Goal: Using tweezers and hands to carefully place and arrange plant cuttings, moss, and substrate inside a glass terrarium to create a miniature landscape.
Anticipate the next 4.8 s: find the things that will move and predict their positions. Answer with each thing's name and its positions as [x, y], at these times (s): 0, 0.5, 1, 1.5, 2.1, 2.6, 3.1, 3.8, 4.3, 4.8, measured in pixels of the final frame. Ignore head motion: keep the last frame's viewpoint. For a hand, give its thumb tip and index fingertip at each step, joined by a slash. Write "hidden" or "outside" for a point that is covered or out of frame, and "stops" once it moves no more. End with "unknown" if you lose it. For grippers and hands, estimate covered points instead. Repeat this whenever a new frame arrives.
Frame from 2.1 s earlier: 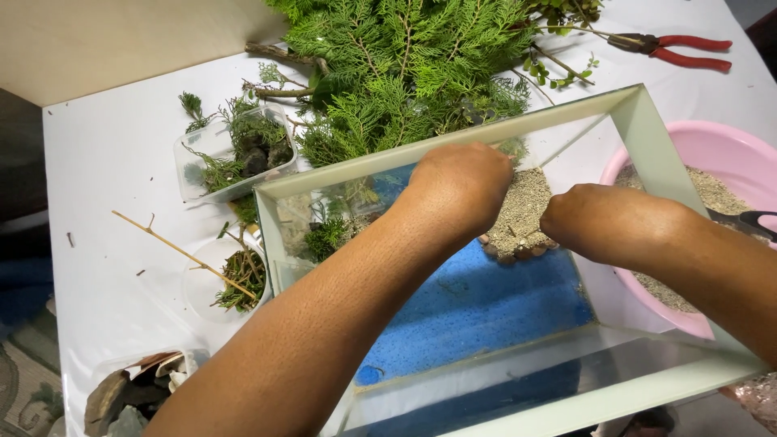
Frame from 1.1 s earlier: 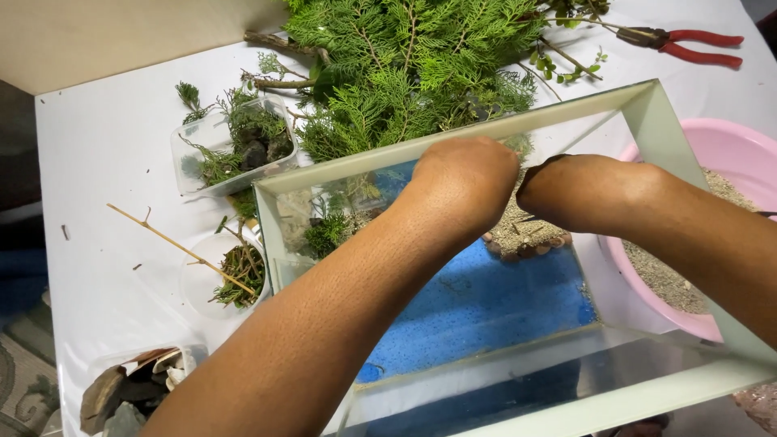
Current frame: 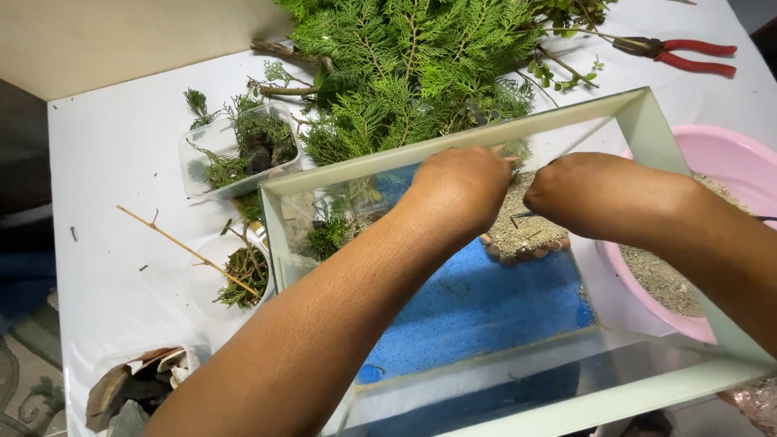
metal tweezers: [527, 215] [637, 195] [628, 180] [618, 180] [620, 179] [617, 197] [544, 228] hidden hidden hidden
small twig piece: [514, 222] [576, 194] [579, 172] [565, 181] [566, 183] [558, 204] [533, 231] hidden hidden [529, 234]
left hand: [465, 213]/[496, 186] [561, 204]/[565, 197] [567, 190]/[571, 199] [545, 194]/[550, 203] [546, 195]/[550, 204] [522, 221]/[543, 188] [469, 201]/[484, 199] [467, 194]/[482, 197] [469, 199]/[492, 188] [467, 206]/[483, 198]
right hand: [570, 199]/[568, 219] [680, 211]/[650, 188] [667, 196]/[643, 172] [658, 189]/[633, 167] [662, 187]/[637, 165] [657, 199]/[632, 184] [603, 215]/[599, 240] [599, 216]/[587, 239] [595, 216]/[586, 239] [588, 219]/[579, 238]

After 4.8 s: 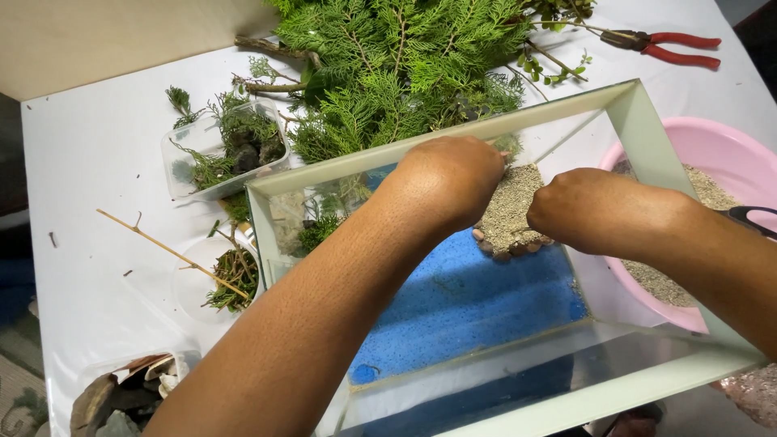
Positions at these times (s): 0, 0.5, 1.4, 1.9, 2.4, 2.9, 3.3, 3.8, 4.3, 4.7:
metal tweezers: hidden hidden hidden [532, 221] [511, 200] [496, 193] [506, 173] [509, 176] [489, 171] hidden
round clear plastic cup of twigs and cuttings: [217, 276] [217, 276] [217, 276] [217, 276] [217, 276] [217, 276] [217, 276] [216, 273] [165, 269] [181, 300]
left hand: [457, 204]/[473, 196] [454, 203]/[467, 201] [455, 206]/[469, 203] [456, 203]/[472, 199] [429, 154]/[452, 128] [136, 269]/[141, 236] [156, 298]/[151, 300] [173, 281]/[174, 300] [94, 281]/[123, 258] [77, 311]/[118, 265]
right hand: [577, 214]/[569, 233] [577, 212]/[569, 233] [576, 209]/[570, 228] [570, 217]/[576, 225] [532, 209]/[542, 196] [522, 195]/[515, 183] [529, 178]/[517, 169] [530, 184]/[519, 168] [517, 186]/[499, 160] [391, 247]/[344, 213]

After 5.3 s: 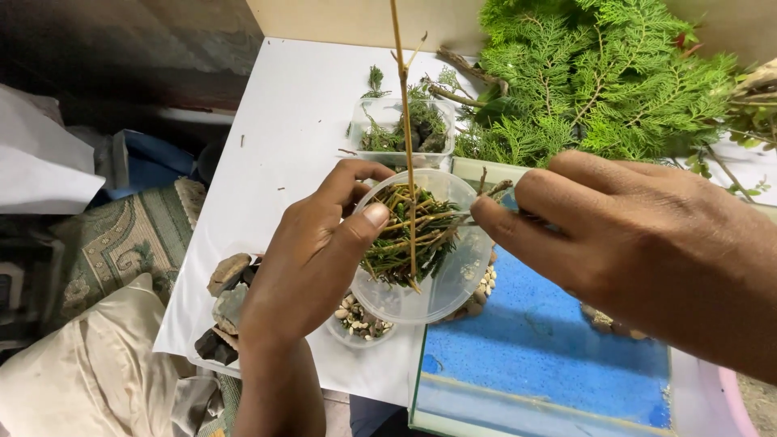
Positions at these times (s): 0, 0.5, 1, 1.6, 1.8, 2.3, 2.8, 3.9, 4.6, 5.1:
metal tweezers: hidden hidden [494, 218] hidden hidden hidden [449, 200] [647, 246] [674, 290] [671, 289]
round clear plastic cup of twigs and cuttings: [418, 245] [418, 248] [416, 247] [415, 256] [418, 260] [416, 258] [382, 223] [349, 222] stops
small twig piece: hidden hidden hidden hidden hidden hidden [391, 203] [597, 245] [618, 290] [623, 282]
left hand: [377, 208]/[398, 184] [371, 208]/[397, 187] [367, 211]/[393, 186] [377, 215]/[402, 191] [380, 219]/[404, 196] [377, 217]/[402, 193] [322, 189]/[363, 180] [315, 210]/[313, 190] [623, 314]/[615, 298] [635, 305]/[626, 303]
right hand: [539, 217]/[488, 197] [522, 220]/[492, 210] [548, 218]/[546, 191] [482, 211]/[459, 208] [453, 210]/[454, 217] [465, 207]/[470, 213] [528, 207]/[512, 185] [695, 257]/[674, 228] [724, 303]/[703, 270] [720, 304]/[696, 271]

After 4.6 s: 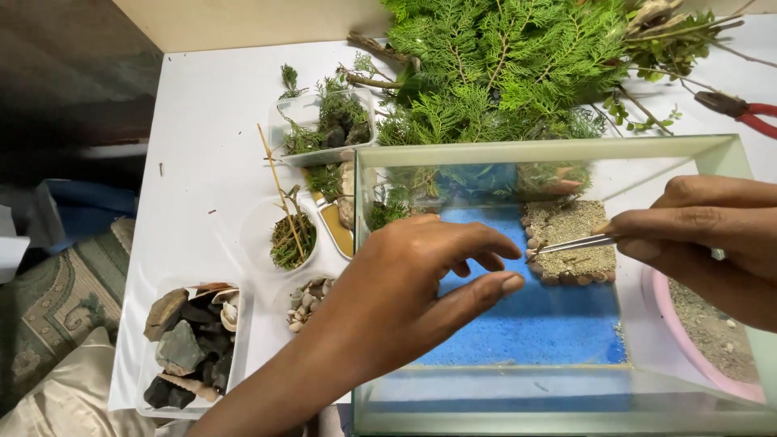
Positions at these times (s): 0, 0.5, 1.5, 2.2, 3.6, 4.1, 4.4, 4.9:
left hand: [517, 284]/[516, 268] [532, 271]/[528, 270] [514, 269]/[496, 274] [497, 276]/[485, 261] stops
right hand: [628, 247]/[603, 219] [624, 248]/[597, 221] [623, 258]/[602, 227] [696, 274]/[638, 276] [629, 263]/[611, 276] [620, 268]/[609, 280] [621, 273]/[601, 277] [619, 273]/[596, 274]

